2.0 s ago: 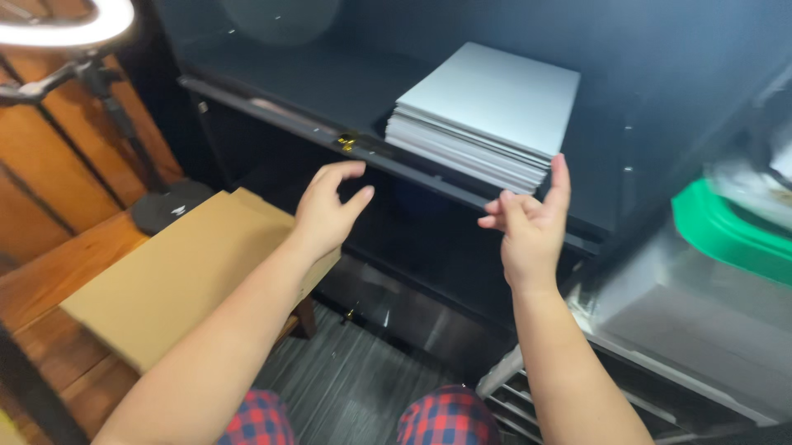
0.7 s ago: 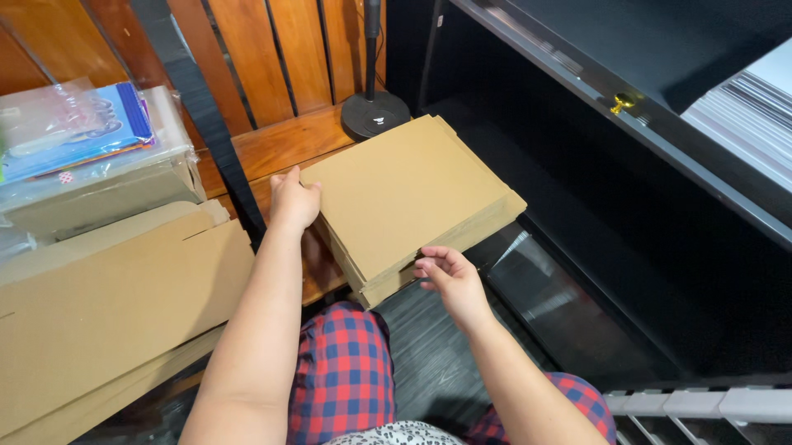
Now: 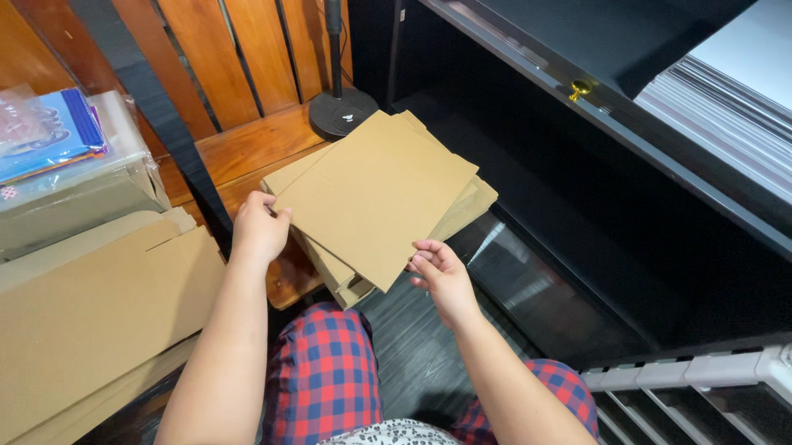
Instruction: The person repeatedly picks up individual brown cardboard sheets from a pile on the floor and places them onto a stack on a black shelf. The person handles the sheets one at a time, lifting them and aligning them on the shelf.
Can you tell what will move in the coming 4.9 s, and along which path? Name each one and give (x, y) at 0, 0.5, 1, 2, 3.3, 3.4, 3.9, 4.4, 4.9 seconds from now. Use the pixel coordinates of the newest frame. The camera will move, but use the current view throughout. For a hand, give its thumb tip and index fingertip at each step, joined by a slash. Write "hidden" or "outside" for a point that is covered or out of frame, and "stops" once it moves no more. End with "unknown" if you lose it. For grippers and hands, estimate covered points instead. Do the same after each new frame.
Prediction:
brown cardboard sheet: (377, 198) (377, 201) (380, 196) (525, 89) outside outside outside (778, 54) (778, 54)
left hand: (288, 210)/(273, 203) (296, 250)/(279, 246) (313, 260)/(298, 236) (399, 192)/(405, 124) (720, 51)/(721, 29) (716, 55)/(718, 35) (717, 62)/(715, 42) (712, 52)/outside (413, 182)/(398, 160)
right hand: (415, 259)/(417, 245) (418, 278)/(423, 259) (442, 258)/(447, 244) (650, 200)/(645, 166) outside outside outside outside (687, 194)/(696, 178)

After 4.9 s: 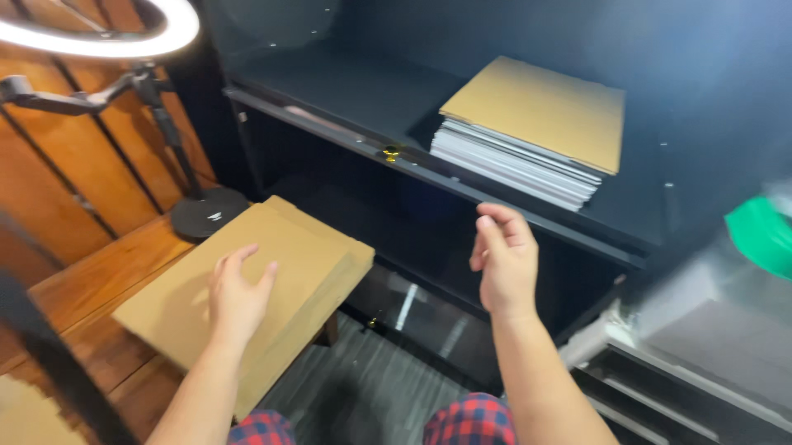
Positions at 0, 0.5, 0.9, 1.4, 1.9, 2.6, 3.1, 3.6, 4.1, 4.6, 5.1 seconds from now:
brown cardboard sheet: (229, 287) (229, 287) (229, 287) (229, 287) (229, 287) (229, 287) (209, 296) (200, 299) (203, 295) (202, 289) (203, 284)
left hand: (274, 266)/(255, 249) (237, 313)/(231, 302) (241, 319)/(236, 304) (238, 320)/(233, 303) (239, 320)/(233, 303) (220, 314)/(215, 298) (138, 313)/(124, 306) (138, 324)/(119, 321) (175, 359)/(154, 355) (168, 362)/(155, 349) (160, 352)/(152, 335)
right hand: (483, 219)/(485, 206) (293, 322)/(294, 300) (285, 335)/(286, 305) (286, 343)/(285, 306) (286, 343)/(285, 304) (286, 343)/(287, 304) (279, 352)/(279, 345) (289, 339)/(287, 336) (321, 318)/(323, 308) (315, 328)/(326, 308) (326, 320)/(331, 302)

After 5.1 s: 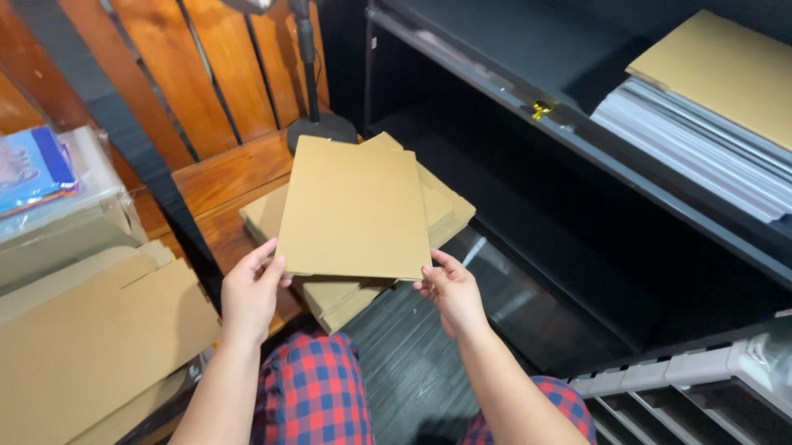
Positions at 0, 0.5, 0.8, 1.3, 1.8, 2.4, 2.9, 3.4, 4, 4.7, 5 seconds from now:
brown cardboard sheet: (355, 208) (380, 161) (453, 107) (662, 37) outside outside (788, 65) (788, 74) (791, 74) outside outside
left hand: (281, 259)/(275, 243) (310, 251)/(281, 211) (360, 209)/(331, 159) (526, 115)/(503, 65) (665, 63)/(658, 11) (673, 54)/(670, 9) (656, 67)/(643, 34) (655, 78)/(644, 47) (654, 78)/(643, 50) (653, 77)/(643, 51) (656, 79)/(636, 46)
right hand: (423, 269)/(428, 252) (475, 214)/(474, 192) (577, 168)/(580, 136) (772, 142)/outside outside outside outside outside outside outside outside

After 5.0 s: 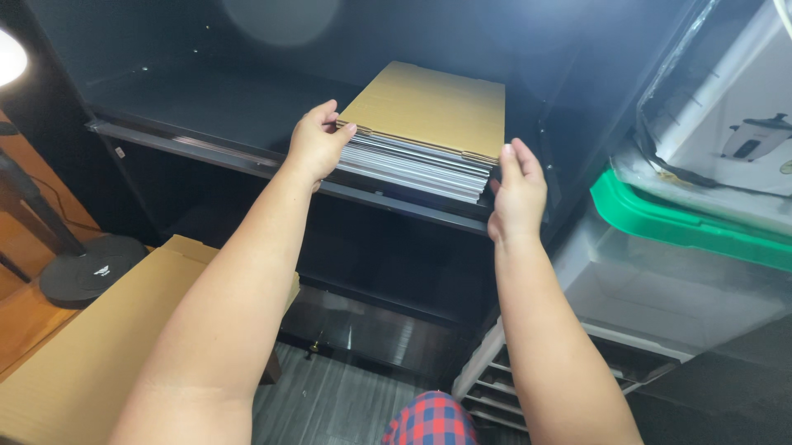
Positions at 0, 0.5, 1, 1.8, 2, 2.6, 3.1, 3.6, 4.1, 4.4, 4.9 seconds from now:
brown cardboard sheet: (429, 108) (180, 186) stops
brown cardboard sheet: (105, 344) (105, 344) (105, 344) (105, 344) (105, 344) (105, 344) (105, 344) (113, 366) (110, 370) (97, 376) (111, 366)
left hand: (356, 129)/(335, 107) (251, 287)/(254, 272) (78, 444)/(60, 431) outside/(65, 440) outside/(64, 439) outside outside (75, 442)/(82, 444) (95, 440)/(101, 444) (95, 442)/(100, 444) outside
right hand: (504, 146)/(514, 139) (467, 200)/(473, 189) (241, 344)/(240, 331) (179, 436)/(165, 392) (181, 434)/(168, 391) (179, 434)/(165, 392) (180, 435)/(166, 393) (188, 422)/(180, 393) (192, 413)/(203, 411) (184, 429)/(206, 405) (238, 378)/(245, 360)

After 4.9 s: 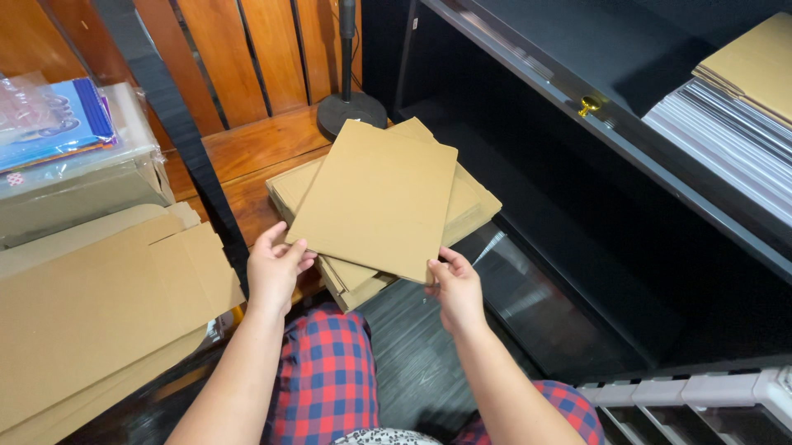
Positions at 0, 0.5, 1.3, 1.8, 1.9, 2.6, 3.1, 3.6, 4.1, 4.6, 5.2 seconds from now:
brown cardboard sheet: (376, 200) (385, 194) (387, 183) (412, 138) (428, 128) (414, 108) (559, 31) outside outside outside (790, 81)
left hand: (302, 242)/(278, 227) (316, 243)/(301, 221) (340, 240)/(309, 209) (347, 210)/(324, 176) (358, 194)/(333, 162) (346, 193)/(317, 175) (470, 110)/(440, 97) (700, 57)/(688, 37) (740, 56)/(741, 48) (735, 68)/(739, 57) (728, 73)/(729, 64)
right hand: (430, 262)/(437, 251) (448, 251)/(456, 241) (440, 250)/(454, 231) (480, 224)/(493, 206) (503, 215)/(521, 196) (506, 200)/(526, 186) (679, 152)/(720, 145) outside outside outside outside

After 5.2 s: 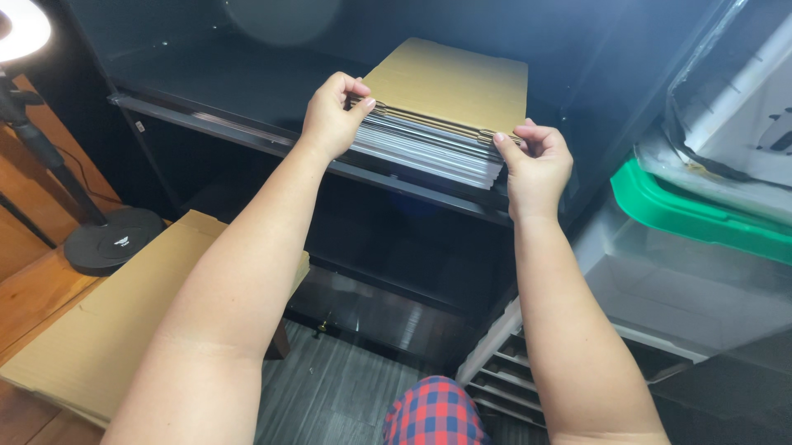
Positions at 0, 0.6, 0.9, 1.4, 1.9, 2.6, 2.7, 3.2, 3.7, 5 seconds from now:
brown cardboard sheet: (448, 85) (447, 86) (448, 87) (448, 86) (428, 85) (428, 85) (428, 85) (428, 85) hidden hidden
brown cardboard sheet: (124, 315) (124, 315) (124, 315) (124, 315) (124, 315) (124, 315) (124, 315) (124, 315) (124, 315) (122, 335)
left hand: (371, 102)/(367, 96) (371, 104)/(367, 97) (371, 104)/(367, 98) (370, 105)/(368, 95) (366, 124)/(353, 106) (87, 386)/(71, 385) (82, 399)/(62, 394) (105, 400)/(89, 383) (109, 401)/(13, 400) (99, 415)/(86, 395)
right hand: (499, 136)/(516, 131) (498, 138)/(515, 132) (498, 138)/(516, 133) (495, 138)/(516, 133) (499, 142)/(536, 134) (255, 318)/(255, 305) (233, 346)/(226, 332) (200, 393)/(186, 366) (205, 396)/(192, 362) (194, 388)/(224, 376)

